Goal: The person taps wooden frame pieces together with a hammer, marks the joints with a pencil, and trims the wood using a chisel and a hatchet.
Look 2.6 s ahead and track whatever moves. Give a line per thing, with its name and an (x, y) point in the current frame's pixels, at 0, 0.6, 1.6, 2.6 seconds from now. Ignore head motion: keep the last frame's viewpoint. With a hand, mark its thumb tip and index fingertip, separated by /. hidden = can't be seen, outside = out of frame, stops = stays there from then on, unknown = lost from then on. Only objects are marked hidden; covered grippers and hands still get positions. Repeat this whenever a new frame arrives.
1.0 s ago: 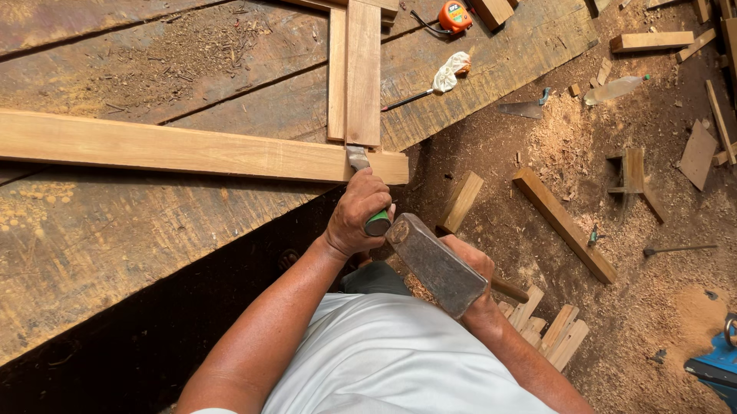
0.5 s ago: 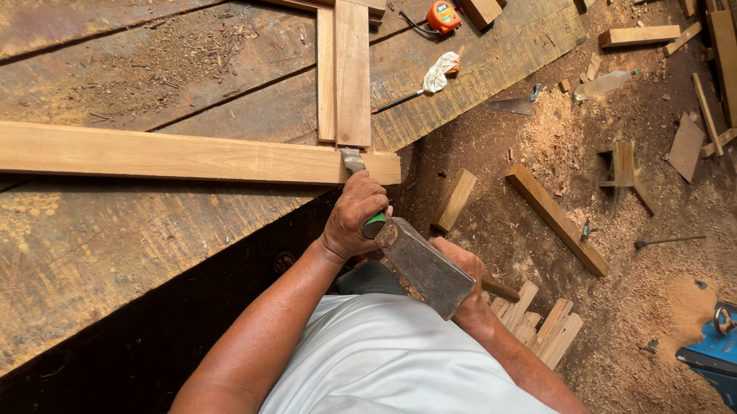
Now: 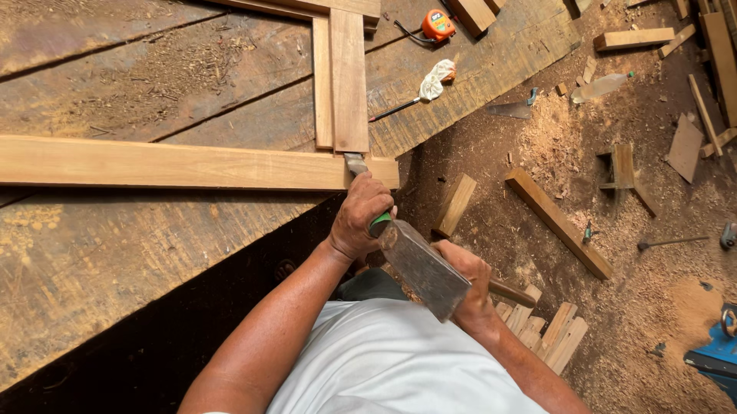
green-handled chisel: (368, 195) (343, 197) (338, 153) (259, 133)
steel hatchet with wooden handle: (426, 271) (464, 256) (471, 219) (482, 218)
left hand: (393, 206)/(390, 203) (364, 199)/(363, 199) (370, 154)/(359, 145) (283, 127)/(276, 120)
right hand: (412, 262)/(427, 254) (434, 261)/(441, 261) (436, 212)/(434, 210) (477, 249)/(482, 250)

